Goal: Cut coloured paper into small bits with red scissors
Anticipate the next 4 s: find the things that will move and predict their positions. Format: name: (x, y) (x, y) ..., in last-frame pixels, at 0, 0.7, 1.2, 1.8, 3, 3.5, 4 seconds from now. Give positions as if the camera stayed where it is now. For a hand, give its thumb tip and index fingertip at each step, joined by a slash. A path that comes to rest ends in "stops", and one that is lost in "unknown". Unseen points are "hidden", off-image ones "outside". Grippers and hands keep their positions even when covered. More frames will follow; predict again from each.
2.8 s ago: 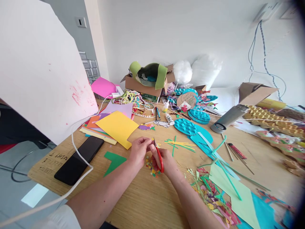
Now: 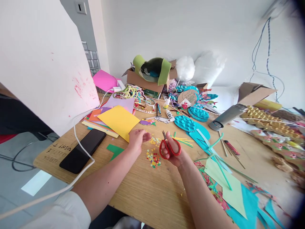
red scissors: (168, 145) (242, 197) outside (165, 161) (172, 155) (168, 160) (186, 156)
left hand: (147, 132)/(146, 132) (171, 148)/(169, 148) unknown
right hand: (167, 130)/(163, 148) (246, 180)/(223, 199) (249, 222)/outside (159, 156)/(158, 158) (168, 152)/(165, 150) (167, 156)/(165, 154) (182, 149)/(181, 150)

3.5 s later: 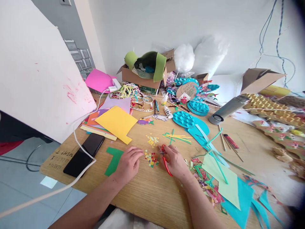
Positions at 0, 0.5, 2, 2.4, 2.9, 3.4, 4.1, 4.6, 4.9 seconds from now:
red scissors: (165, 160) (182, 157) (184, 156) (181, 159) (187, 158) (192, 156) (216, 173) (243, 193) (243, 200)
yellow paper sheet: (117, 122) (117, 122) (117, 122) (117, 122) (117, 122) (117, 121) (115, 115) (116, 121) (116, 121)
L-shaped green paper: (114, 160) (114, 160) (114, 160) (114, 160) (114, 160) (114, 160) (114, 160) (116, 166) (116, 165)
left hand: (137, 157)/(146, 155) (137, 158)/(146, 147) (150, 168)/(159, 161) (154, 169)/(160, 159) (149, 164)/(152, 153) (120, 148)/(126, 138) (111, 119)/(110, 118) (118, 159)/(122, 150) (119, 161)/(121, 150)
right hand: (165, 156)/(162, 154) (178, 150)/(177, 151) (180, 150)/(180, 154) (175, 152)/(174, 154) (180, 150)/(178, 153) (185, 149)/(182, 149) unknown

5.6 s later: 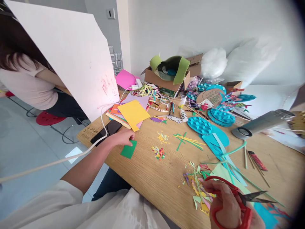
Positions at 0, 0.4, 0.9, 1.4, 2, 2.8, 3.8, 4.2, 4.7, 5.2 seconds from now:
red scissors: (236, 202) (189, 161) (188, 158) (203, 154) (205, 155) (199, 155) (190, 156) (184, 156) (176, 159) (175, 158)
L-shaped green paper: (129, 149) (162, 147) (176, 154) (185, 144) (183, 140) (182, 141) (178, 143) (170, 135) (168, 134) (167, 135)
left hand: (132, 146)/(132, 141) (161, 144)/(159, 138) (167, 145)/(162, 141) (173, 137)/(168, 136) (160, 125)/(171, 136) (174, 142)/(176, 139) (174, 141)/(173, 143) (169, 135)/(167, 136) stops
right hand: (218, 184)/(209, 187) (175, 156)/(176, 153) (174, 153)/(178, 154) (193, 144)/(191, 146) (195, 145)/(194, 147) (189, 145)/(188, 147) (179, 146)/(180, 149) (178, 146)/(176, 154) (167, 150)/(167, 161) (166, 150)/(171, 164)

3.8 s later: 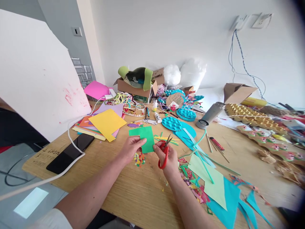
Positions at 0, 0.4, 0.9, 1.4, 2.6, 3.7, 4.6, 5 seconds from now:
red scissors: (165, 151) (160, 154) (153, 159) stops
L-shaped green paper: (145, 137) (138, 131) (137, 131) (137, 132) (139, 133) stops
left hand: (148, 140)/(148, 144) (143, 136)/(142, 138) (143, 136)/(142, 137) (143, 137)/(142, 138) (145, 138)/(143, 140) (148, 144)/(145, 140) stops
right hand: (154, 145)/(156, 148) (152, 145)/(153, 154) (143, 152)/(146, 165) (143, 152)/(150, 166) stops

